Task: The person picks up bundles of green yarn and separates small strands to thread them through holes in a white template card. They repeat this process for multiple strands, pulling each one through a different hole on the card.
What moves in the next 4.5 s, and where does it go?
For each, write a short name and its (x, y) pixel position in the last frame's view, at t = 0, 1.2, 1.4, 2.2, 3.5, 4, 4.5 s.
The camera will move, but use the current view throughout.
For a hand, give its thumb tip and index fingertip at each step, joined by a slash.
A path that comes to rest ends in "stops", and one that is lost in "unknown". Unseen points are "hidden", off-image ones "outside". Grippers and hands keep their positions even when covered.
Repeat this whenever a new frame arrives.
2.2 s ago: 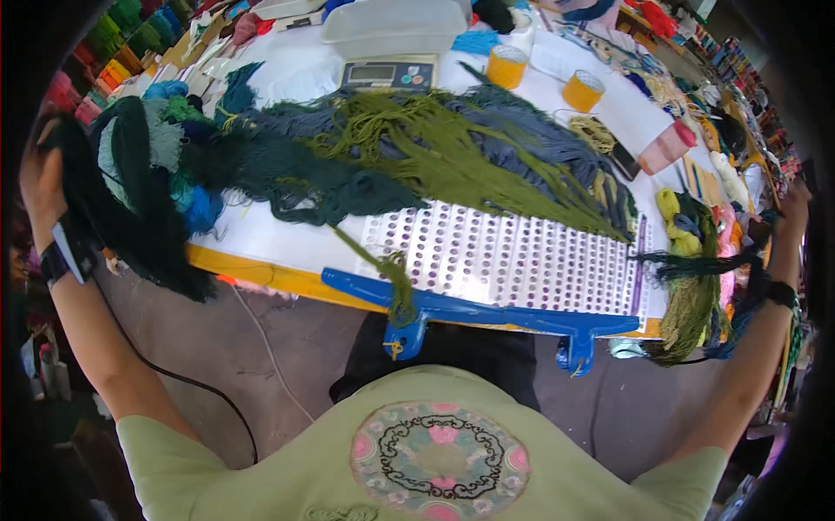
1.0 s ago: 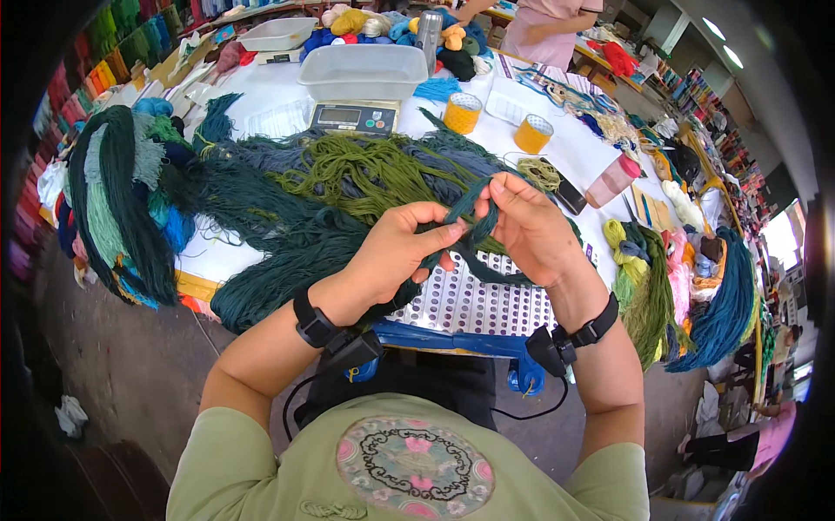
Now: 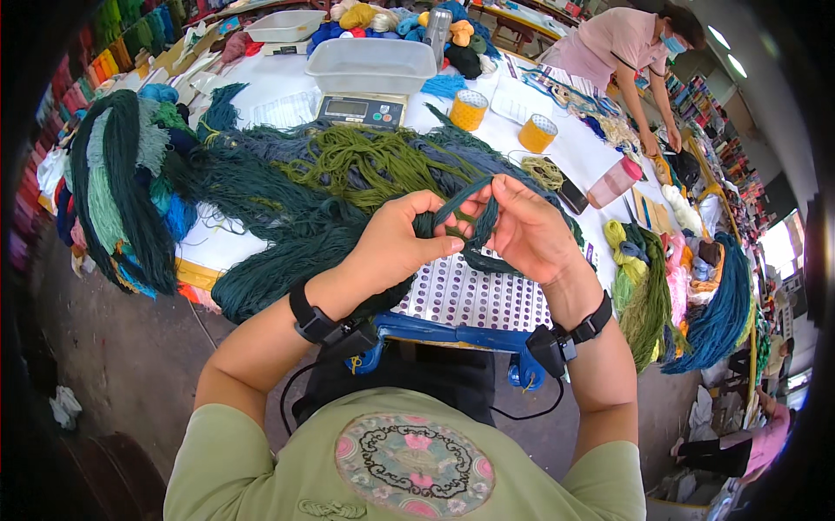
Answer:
dark green yarn bundle: (290, 267) (284, 266) (345, 280) (269, 224) (281, 246) (295, 263) (284, 238)
dark green yarn strand: (483, 234) (448, 245) (450, 252) (559, 252) (522, 272) (511, 268) (510, 266)
left hand: (465, 245)/(458, 225) (447, 217)/(444, 223) (419, 212)/(413, 218) (341, 190)/(348, 190) (397, 239)/(396, 244) (356, 218)/(358, 218) (376, 217)/(372, 225)
right hand: (498, 180)/(485, 191) (452, 204)/(443, 218) (463, 220)/(456, 236) (497, 215)/(494, 212) (411, 234)/(416, 229) (410, 247)/(416, 232) (407, 244)/(415, 231)

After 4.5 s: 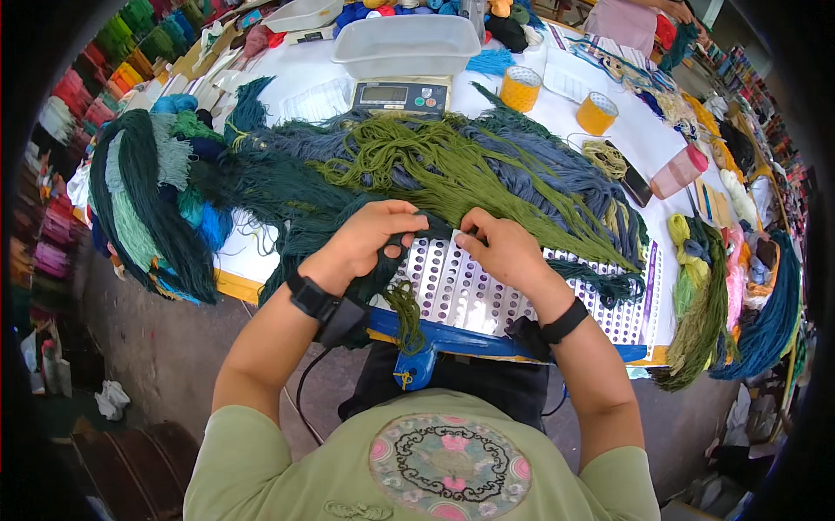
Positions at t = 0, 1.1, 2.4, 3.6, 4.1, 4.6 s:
dark green yarn bundle: (326, 247) (293, 235) (342, 248) (219, 264) (145, 189) (199, 181)
dark green yarn strand: (574, 271) (423, 224) (423, 227) (388, 224) stops
dark green yarn strand: hidden hidden hidden (561, 320) (649, 276) (629, 264)
left hand: (427, 220)/(423, 227) (371, 178)/(371, 172) (407, 209)/(408, 199) (122, 194)/(127, 164) (100, 42)/(111, 28) unknown
right hand: (463, 246)/(471, 230) (459, 234)/(472, 233) (466, 231)/(465, 229) (731, 236)/(724, 240) (708, 211)/(705, 211) (520, 229)/(514, 235)

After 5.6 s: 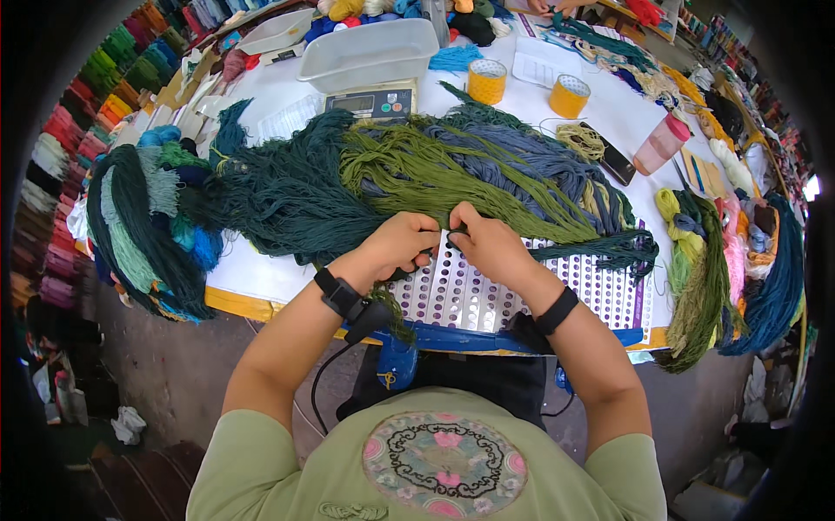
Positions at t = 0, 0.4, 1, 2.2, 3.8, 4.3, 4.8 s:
dark green yarn bundle: (307, 189) (304, 194) (299, 189) (294, 190) (371, 217) (312, 211) (284, 198)
dark green yarn strand: (594, 250) (590, 250) (578, 254) (391, 223) hidden hidden hidden
dark green yarn strand: hidden hidden hidden hidden hidden (499, 200) (642, 261)
left hand: (438, 237)/(439, 246) (443, 240)/(442, 248) (409, 225)/(405, 229) (250, 161)/(253, 156) (314, 174)/(413, 154) (256, 186)/(271, 156) (351, 186)/(366, 181)
right hand: (456, 236)/(458, 228) (456, 239)/(461, 232) (458, 233)/(460, 230) (446, 231)/(460, 232) (424, 228)/(429, 211) (643, 197)/(633, 206) (570, 201)/(567, 199)

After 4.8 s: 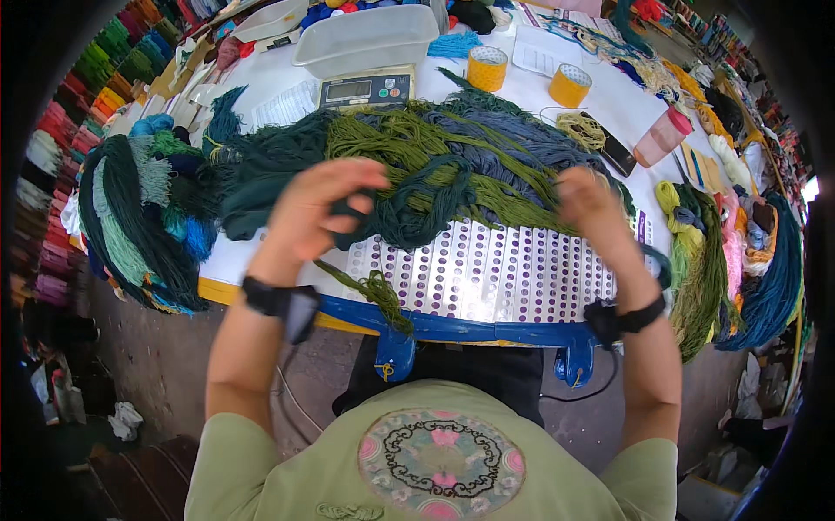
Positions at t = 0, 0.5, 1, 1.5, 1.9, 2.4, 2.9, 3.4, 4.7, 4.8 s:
dark green yarn bundle: (280, 182) (322, 199) (317, 197) (312, 198) (306, 194) (305, 197) (311, 198) (330, 199) (323, 193) (323, 193)
dark green yarn strand: (646, 254) (609, 255) (609, 255) (608, 255) (607, 266) (607, 267) (606, 265) (423, 202) (432, 230) (431, 231)
left hand: (349, 170)/(366, 166) (458, 230)/(446, 226) (458, 227)/(460, 233) (462, 228)/(462, 239) (410, 206)/(415, 210) (440, 208)/(440, 220) (468, 242)/(481, 243) (283, 149)/(291, 147) (412, 228)/(406, 226) (406, 227)/(399, 226)
right hand: (575, 190)/(571, 188) (477, 226)/(474, 223) (472, 225)/(478, 218) (472, 223)/(477, 217) (473, 224)/(477, 219) (471, 228)/(478, 223) (469, 236)/(472, 233) (471, 209)/(480, 224) (473, 220)/(474, 218) (474, 221)/(475, 218)

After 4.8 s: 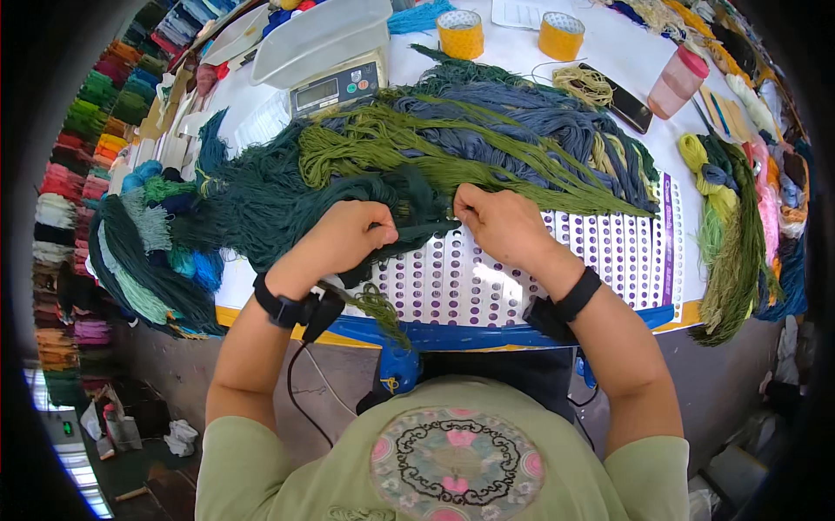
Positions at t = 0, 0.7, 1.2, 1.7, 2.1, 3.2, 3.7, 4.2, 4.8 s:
dark green yarn bundle: (300, 215) (287, 224) (233, 272) (419, 267) (327, 239) (308, 255) (310, 256) (309, 259) (297, 261)
dark green yarn strand: (424, 229) (391, 224) hidden hidden hidden hidden hidden hidden hidden
dark green yarn strand: hidden hidden hidden (515, 206) (576, 188) (646, 253) (637, 248) (638, 250) (638, 271)
left hand: (392, 233)/(386, 231) (242, 173)/(265, 147) (134, 216)/(169, 216) (198, 171)/(362, 277) (240, 185)/(251, 140) (467, 219)/(467, 226) (470, 221)/(471, 230) (470, 223)/(473, 230) (429, 209)/(426, 223)
right hand: (466, 212)/(467, 209) (438, 249)/(439, 239) (445, 136)/(443, 114) (532, 224)/(515, 223) (748, 169)/(739, 182) (483, 220)/(482, 213) stops

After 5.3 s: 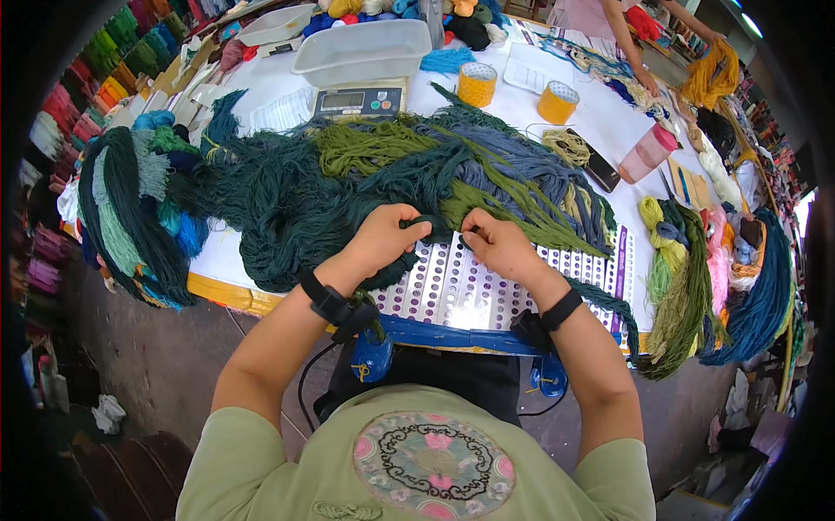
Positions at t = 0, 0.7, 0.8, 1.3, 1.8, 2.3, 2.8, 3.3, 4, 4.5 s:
dark green yarn bundle: (294, 241) (314, 233) (302, 236) (307, 223) (296, 239) (299, 235) (394, 223) (309, 235) (314, 244) (325, 245)
dark green yarn strand: (594, 296) (604, 316) (595, 327) (403, 226) (445, 248) (434, 244) hidden hidden hidden hidden
dark green yarn strand: hidden hidden hidden hidden hidden hidden hidden (499, 221) (602, 278) (603, 275)
left hand: (429, 225)/(423, 234) (453, 265)/(460, 267) (438, 239)/(445, 241) (301, 148)/(299, 138) (435, 245)/(430, 240) (413, 241)/(408, 233) (346, 157)/(435, 155) (267, 172)/(279, 152) (468, 263)/(456, 263) (465, 253)/(463, 255)
right hand: (465, 238)/(468, 235) (452, 260)/(453, 252) (454, 245)/(458, 241) (460, 234)/(463, 237) (464, 244)/(464, 238) (465, 242)/(463, 238) (451, 219)/(456, 211) (645, 218)/(636, 222) (482, 245)/(482, 241) (481, 248)/(485, 243)

